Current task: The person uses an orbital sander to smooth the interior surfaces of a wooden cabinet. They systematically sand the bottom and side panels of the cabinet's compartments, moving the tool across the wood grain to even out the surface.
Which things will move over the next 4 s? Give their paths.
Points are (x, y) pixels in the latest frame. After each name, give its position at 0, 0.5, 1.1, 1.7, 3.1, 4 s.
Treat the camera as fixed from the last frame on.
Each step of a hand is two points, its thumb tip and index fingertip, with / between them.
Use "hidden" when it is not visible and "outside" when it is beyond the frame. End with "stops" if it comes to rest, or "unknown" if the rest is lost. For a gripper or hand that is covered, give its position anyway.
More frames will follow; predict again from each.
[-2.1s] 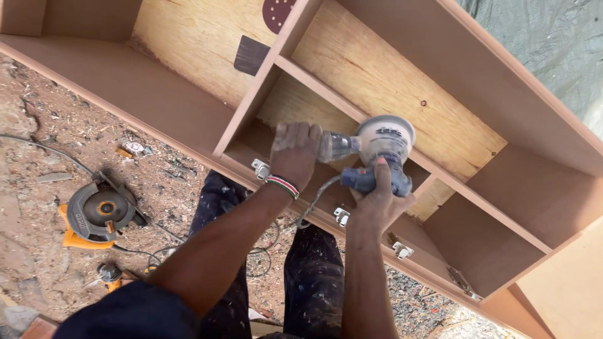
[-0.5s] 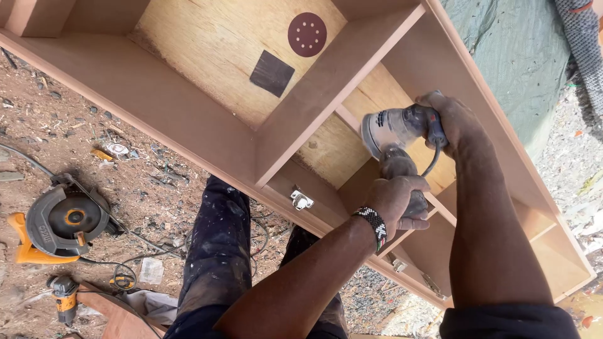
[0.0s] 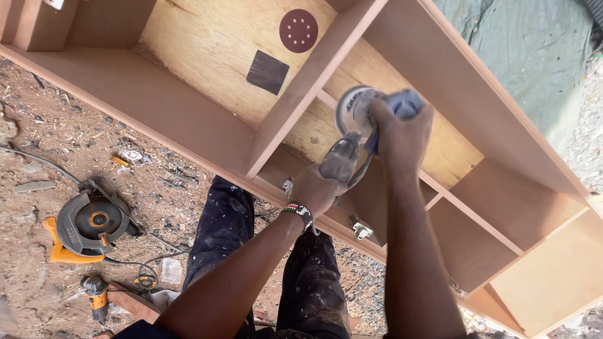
blue and grey orbital sander: (372, 113) (362, 155) (411, 192) (438, 179) (427, 139) (383, 136)
left hand: (343, 189)/(333, 182) (299, 128)/(309, 112) (366, 166)/(375, 152) (379, 212)/(375, 204) (466, 193)/(458, 198) (347, 211)/(350, 207)
right hand: (379, 104)/(393, 110) (378, 163)/(366, 173) (418, 208)/(407, 208) (448, 174)/(466, 184) (439, 112)/(441, 124) (376, 131)/(412, 129)

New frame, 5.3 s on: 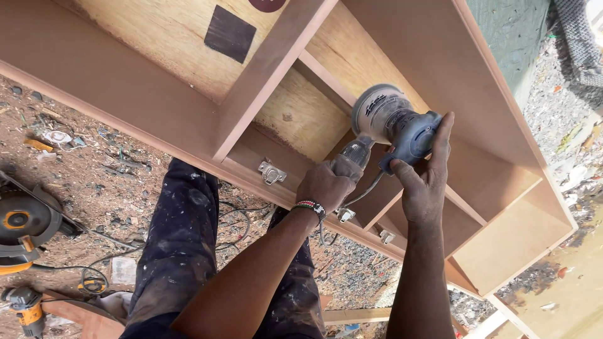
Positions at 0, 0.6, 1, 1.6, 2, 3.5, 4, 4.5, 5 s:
blue and grey orbital sander: (396, 125) (394, 118) (392, 120) (405, 150) (373, 115) (448, 168) (416, 112) (419, 134) (376, 130)
left hand: (348, 188)/(346, 186) (346, 182)/(341, 180) (350, 184)/(346, 182) (354, 205)/(352, 200) (328, 188)/(329, 189) (437, 230)/(430, 231) (431, 178)/(412, 188) (373, 207)/(371, 205) (302, 155)/(296, 143)
right hand: (398, 164)/(451, 118) (397, 150)/(451, 111) (392, 153)/(450, 117) (406, 152)/(430, 156) (364, 113)/(402, 112) (467, 155)/(475, 159) (420, 86)/(424, 95) (422, 133)/(446, 135) (384, 128)/(411, 145)

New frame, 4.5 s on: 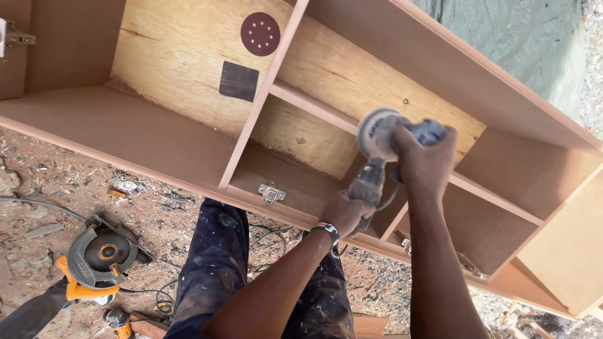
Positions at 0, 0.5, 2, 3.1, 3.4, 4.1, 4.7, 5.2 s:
blue and grey orbital sander: (396, 137) (351, 140) (440, 184) (379, 148) (404, 166) (506, 201) (461, 151) (485, 180)
left hand: (367, 215)/(366, 213) (289, 174)/(288, 163) (390, 232)/(387, 231) (313, 191)/(313, 182) (347, 214)/(342, 201) (475, 263)/(468, 262) (485, 196)/(469, 192) (492, 237)/(478, 234)
right hand: (391, 135)/(421, 132) (346, 138)/(382, 149) (445, 185)/(472, 188) (371, 141)/(401, 150) (395, 156)/(427, 163) (515, 183)/(533, 186) (463, 118)/(463, 121) (498, 155)/(508, 160)

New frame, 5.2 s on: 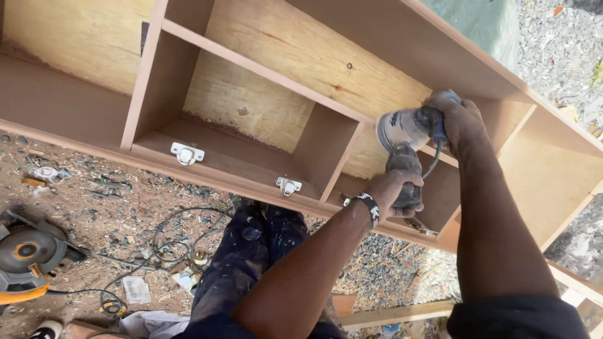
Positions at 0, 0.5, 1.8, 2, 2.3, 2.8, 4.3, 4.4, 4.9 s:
blue and grey orbital sander: (414, 127) (378, 107) (502, 185) (510, 188) (516, 189) (506, 185) (486, 174) (494, 180) (493, 179)
left hand: (422, 185)/(412, 185) (392, 175)/(375, 175) (543, 203)/(517, 181) (532, 197)/(516, 181) (539, 196)/(520, 181) (533, 192)/(516, 175) (507, 186)/(495, 168) (519, 190)/(506, 171) (517, 190)/(502, 171)
right hand: (423, 99)/(436, 106) (374, 80)/(395, 75) (533, 188)/(534, 181) (535, 193)/(534, 187) (545, 190)/(548, 188) (524, 187)/(535, 181) (495, 181)/(501, 184) (500, 183)/(505, 186) (500, 185)/(508, 184)

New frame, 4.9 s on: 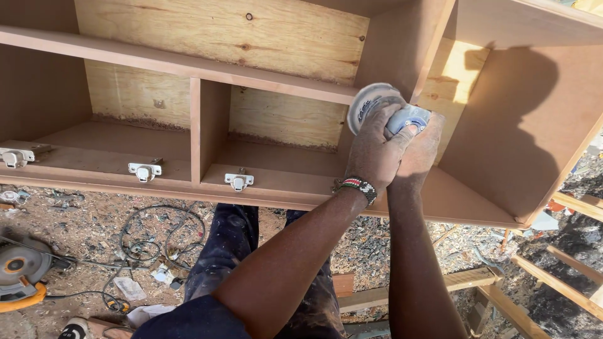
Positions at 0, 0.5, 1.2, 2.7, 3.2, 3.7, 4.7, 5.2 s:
blue and grey orbital sander: (388, 116) (253, 113) (357, 107) (395, 121) (319, 76) (200, 44) (397, 79) (311, 75)
left hand: (418, 124)/(403, 102) (255, 134)/(243, 110) (394, 114)/(382, 90) (421, 123)/(412, 105) (331, 77)/(328, 55) (160, 38)/(176, 11) (391, 94)/(399, 65) (293, 31)/(315, 44)
right hand: (398, 123)/(412, 118) (239, 142)/(262, 107) (345, 112)/(350, 125) (404, 124)/(430, 107) (318, 59)/(346, 52) (176, 12)/outside (413, 66)/(387, 51) (288, 44)/(314, 37)

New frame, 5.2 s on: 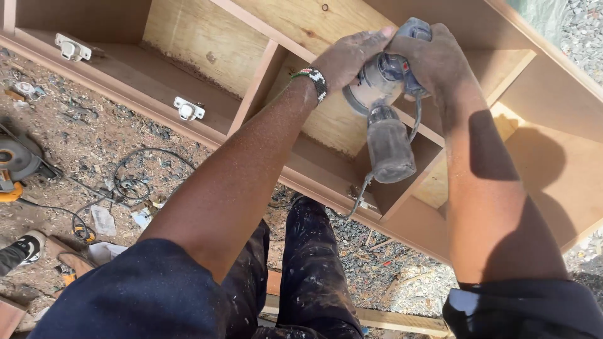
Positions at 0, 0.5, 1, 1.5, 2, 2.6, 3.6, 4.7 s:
blue and grey orbital sander: (386, 75) (418, 97) (292, 34) (392, 99) (350, 69) (268, 30) (293, 48) (299, 49)
left hand: (392, 30)/(398, 50) (458, 84)/(439, 69) (310, 44)/(304, 16) (415, 118)/(415, 94) (373, 72)/(370, 54) (279, 28)/(276, 13) (307, 54)/(306, 36) (306, 59)/(301, 45)
right hand: (383, 39)/(404, 42) (427, 85)/(452, 87) (278, 39)/(320, 28) (384, 103)/(421, 104) (337, 72)/(378, 66) (249, 39)/(295, 16) (279, 54)/(322, 43) (303, 53)/(320, 46)

